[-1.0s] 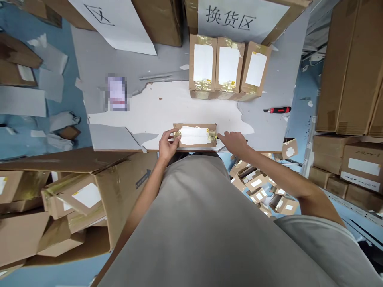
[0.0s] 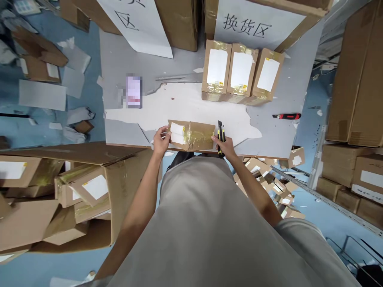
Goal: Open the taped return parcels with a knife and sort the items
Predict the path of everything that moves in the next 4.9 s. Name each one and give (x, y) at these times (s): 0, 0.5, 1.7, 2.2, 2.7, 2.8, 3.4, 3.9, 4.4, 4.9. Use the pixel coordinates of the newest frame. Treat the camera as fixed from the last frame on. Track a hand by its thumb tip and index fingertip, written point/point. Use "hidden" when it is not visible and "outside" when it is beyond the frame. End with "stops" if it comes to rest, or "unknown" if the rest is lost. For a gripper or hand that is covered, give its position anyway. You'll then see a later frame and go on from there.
small taped cardboard parcel: (191, 136) (200, 132) (199, 131) (197, 130) (199, 131) stops
yellow and black utility knife: (221, 137) (222, 125) (186, 137) (183, 136) (183, 138) (185, 145) (184, 140) (185, 140) (184, 136) (187, 154)
left hand: (171, 132)/(170, 127) (183, 121)/(185, 118) (186, 122)/(185, 120) (186, 123)/(184, 123) (186, 124)/(186, 125) stops
right hand: (211, 135)/(213, 138) (212, 126)/(217, 129) (185, 143)/(191, 130) (184, 142)/(188, 130) (187, 147)/(189, 136) (189, 153)/(190, 140) (188, 146)/(189, 135) (188, 147)/(190, 135) (189, 147)/(189, 138) (190, 161)/(191, 157)

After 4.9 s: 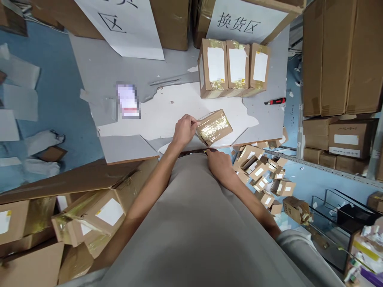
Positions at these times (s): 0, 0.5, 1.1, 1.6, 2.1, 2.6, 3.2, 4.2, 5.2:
yellow and black utility knife: (206, 151) (208, 142) (236, 123) (232, 128) (234, 128) (234, 128) (232, 127) (250, 126) (252, 123)
left hand: (198, 123)/(197, 125) (198, 122)/(197, 124) (202, 136)/(194, 120) (198, 126)/(194, 116) (224, 128)/(225, 121) (225, 128)/(225, 121) (225, 129)/(226, 122) (220, 128)/(218, 116) (199, 135)/(199, 123)
right hand: (212, 156)/(209, 153) (212, 146)/(208, 138) (230, 123)/(230, 122) (227, 131)/(227, 128) (231, 131)/(229, 122) (232, 132)/(229, 122) (230, 135)/(230, 122) (248, 130)/(250, 122) (229, 126)/(226, 120)

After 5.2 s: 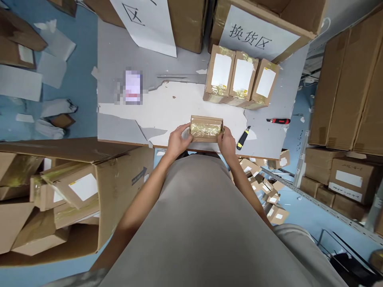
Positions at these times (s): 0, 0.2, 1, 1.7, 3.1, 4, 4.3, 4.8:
left hand: (189, 135)/(192, 124) (189, 136)/(192, 124) (190, 125)/(188, 117) (189, 124)/(187, 131) (190, 130)/(189, 122) (180, 119)/(184, 116) (189, 124)/(191, 113) (182, 117)/(181, 107)
right hand: (222, 134)/(221, 128) (221, 134)/(220, 129) (229, 132)/(228, 128) (217, 128)/(216, 135) (224, 109)/(227, 110) (226, 127)/(222, 125) (209, 131)/(210, 118) (223, 133)/(222, 126)

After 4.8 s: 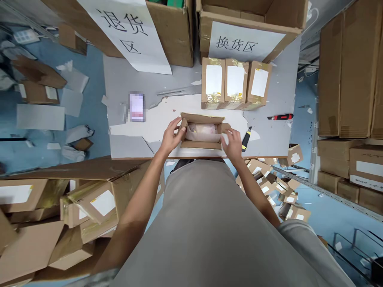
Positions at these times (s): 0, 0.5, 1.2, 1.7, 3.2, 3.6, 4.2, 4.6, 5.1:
small taped cardboard parcel: (202, 132) (202, 133) (203, 135) (205, 133) (166, 109) stops
white foam wrapping sheet: (202, 132) (202, 136) hidden hidden (202, 133) (205, 128) (222, 115) (212, 120) (193, 148)
yellow and pink booklet: hidden hidden hidden hidden (204, 140) (208, 135) (207, 129) (205, 135) (206, 132)
left hand: (182, 128)/(181, 118) (186, 142)/(186, 138) (183, 131)/(183, 133) (176, 127)/(179, 132) (194, 146)/(191, 141) (202, 144)/(195, 142) (206, 134)/(201, 131) (203, 135)/(199, 134) (202, 134)/(198, 138)
right hand: (223, 137)/(222, 131) (213, 145)/(214, 141) (223, 132)/(222, 131) (236, 131)/(235, 130) (213, 141)/(219, 141) (214, 133)/(218, 139) (245, 133)/(249, 128) (226, 130)/(232, 120) (196, 162)/(194, 160)

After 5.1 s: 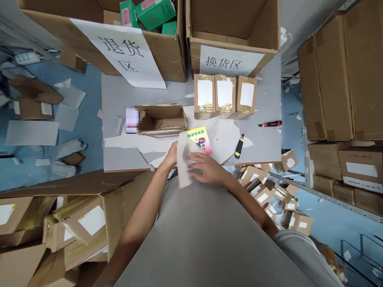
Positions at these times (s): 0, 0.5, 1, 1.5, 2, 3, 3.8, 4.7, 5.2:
white foam wrapping sheet: (187, 156) (174, 135) (162, 113) (162, 119) stops
yellow and pink booklet: (200, 141) (200, 140) (215, 129) (206, 132) (197, 135) (199, 139) (194, 137) (201, 135) (197, 135)
right hand: (190, 171)/(189, 169) (205, 140)/(208, 142) (218, 136)/(220, 136) (209, 137)/(211, 138) (203, 137)/(205, 134) (207, 142)/(204, 136) (207, 139)/(206, 138) (195, 137)/(194, 139) (200, 137)/(201, 134)

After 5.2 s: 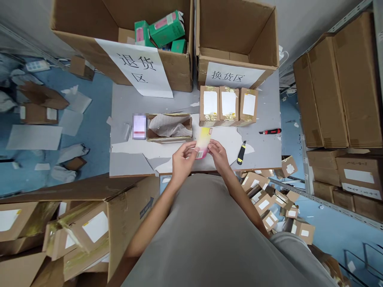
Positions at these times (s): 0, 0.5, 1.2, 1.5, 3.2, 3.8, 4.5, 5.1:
small taped cardboard parcel: (169, 128) (169, 128) (169, 128) (169, 128) (226, 147) (308, 180) hidden hidden
white foam wrapping sheet: (169, 125) (169, 125) (169, 125) (169, 125) (224, 143) (310, 178) hidden hidden
yellow and pink booklet: (203, 142) (188, 146) (222, 53) (215, 57) stops
left hand: (200, 147)/(198, 144) (193, 140)/(201, 143) (199, 52)/(195, 40) (137, 114)/(135, 110) (211, 158)/(204, 145) (284, 180)/(287, 170) (244, 159)/(238, 167) (200, 153)/(202, 149)
right hand: (208, 144)/(207, 141) (188, 159)/(179, 158) (232, 61)/(231, 63) (200, 127)/(200, 126) (235, 159)/(237, 151) (305, 192)/(308, 190) unknown

